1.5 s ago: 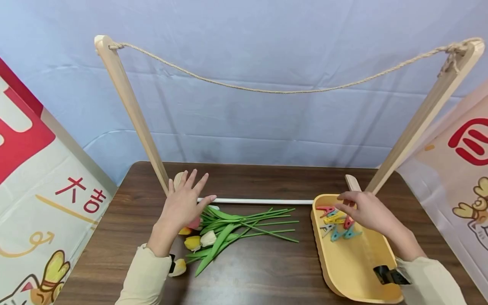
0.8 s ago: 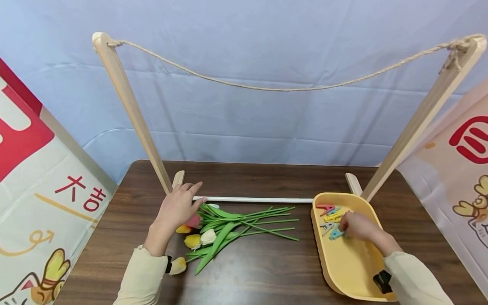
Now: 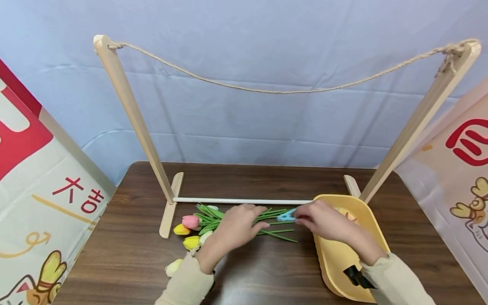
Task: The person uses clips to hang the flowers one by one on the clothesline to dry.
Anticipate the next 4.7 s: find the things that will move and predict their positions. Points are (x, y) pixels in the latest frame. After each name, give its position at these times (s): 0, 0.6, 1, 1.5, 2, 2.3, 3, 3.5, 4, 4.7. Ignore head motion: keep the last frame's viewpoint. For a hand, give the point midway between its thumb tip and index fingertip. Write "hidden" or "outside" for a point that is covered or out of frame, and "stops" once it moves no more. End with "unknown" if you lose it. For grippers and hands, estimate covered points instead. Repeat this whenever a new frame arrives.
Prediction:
pink tulip: (217, 219) (217, 219) (217, 219) (217, 219) (230, 216) (228, 210) (227, 148) (217, 135) stops
light blue clothespin: (287, 217) (273, 211) (275, 202) (305, 201) (309, 204) (313, 203) (309, 199) (285, 170) (248, 104) (234, 82)
left hand: (273, 217) (270, 215) (269, 203) (256, 214) (253, 216) (248, 210) (229, 149) (222, 136) stops
right hand: (302, 222) (288, 209) (293, 204) (316, 202) (321, 205) (325, 203) (321, 199) (298, 169) (265, 104) (249, 76)

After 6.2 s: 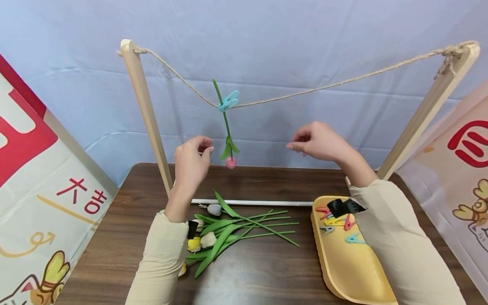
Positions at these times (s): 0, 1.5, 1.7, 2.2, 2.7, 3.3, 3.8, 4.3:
gray clothespin: (327, 230) (327, 230) (327, 230) (332, 211) (303, 194) (278, 198) (273, 196) (275, 196)
left hand: (219, 145) (216, 150) (216, 152) (223, 160) (256, 182) (277, 203) (269, 199) (270, 200)
right hand: (295, 149) (328, 227) (330, 224) (337, 204) (313, 191) (289, 196) stops

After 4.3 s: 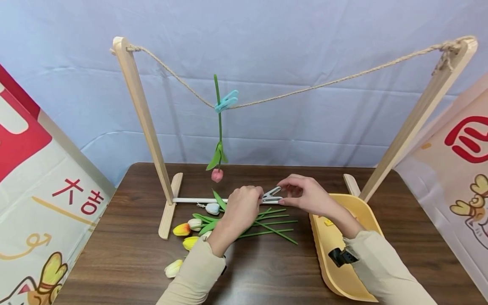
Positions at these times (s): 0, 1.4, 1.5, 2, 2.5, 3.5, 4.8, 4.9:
pale blue tulip: (256, 223) (247, 220) (248, 220) (244, 201) (241, 151) (234, 135) stops
gray clothespin: (271, 195) (304, 199) (305, 199) (318, 195) (317, 198) (284, 158) (243, 107) (241, 108)
left hand: (267, 199) (248, 214) (248, 214) (243, 198) (244, 156) (240, 146) stops
right hand: (284, 195) (319, 200) (320, 199) (335, 197) (332, 198) (300, 158) (260, 106) (258, 107)

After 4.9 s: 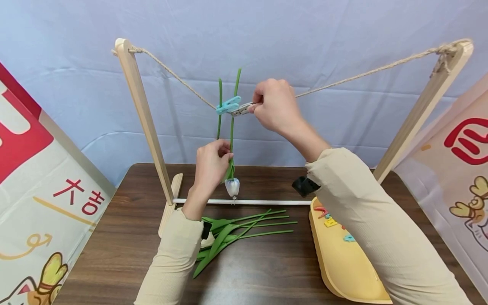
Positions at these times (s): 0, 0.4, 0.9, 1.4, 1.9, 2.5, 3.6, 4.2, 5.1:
yellow clothespin: (331, 222) (331, 222) (331, 222) (331, 222) (331, 222) (331, 222) (331, 222) (337, 219) (285, 198)
left hand: (238, 150) (239, 151) (237, 150) (236, 150) (235, 150) (235, 151) (234, 158) (238, 163) (281, 203)
right hand: (258, 108) (258, 110) (262, 104) (265, 107) (270, 114) (307, 167) (344, 214) (350, 217) (301, 200)

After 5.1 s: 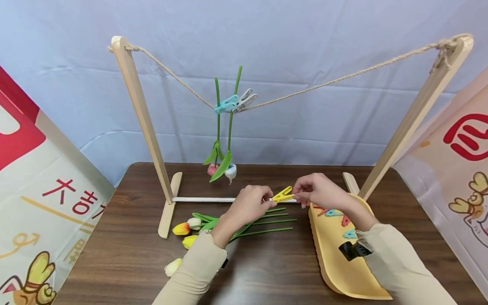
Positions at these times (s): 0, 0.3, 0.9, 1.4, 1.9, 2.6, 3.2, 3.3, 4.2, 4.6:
white tulip: (229, 223) (229, 223) (229, 223) (234, 222) (235, 217) (257, 179) (265, 167) (264, 164) (260, 146) (258, 146)
yellow clothespin: (283, 196) (277, 192) (295, 192) (304, 200) (307, 201) (314, 196) (315, 197) (317, 196) (288, 112) (275, 95)
left hand: (280, 201) (276, 199) (261, 209) (248, 219) (248, 212) (260, 178) (265, 170) (264, 168) (261, 151) (259, 149)
right hand: (300, 198) (293, 192) (309, 192) (318, 201) (322, 200) (329, 195) (330, 196) (331, 195) (305, 112) (291, 93)

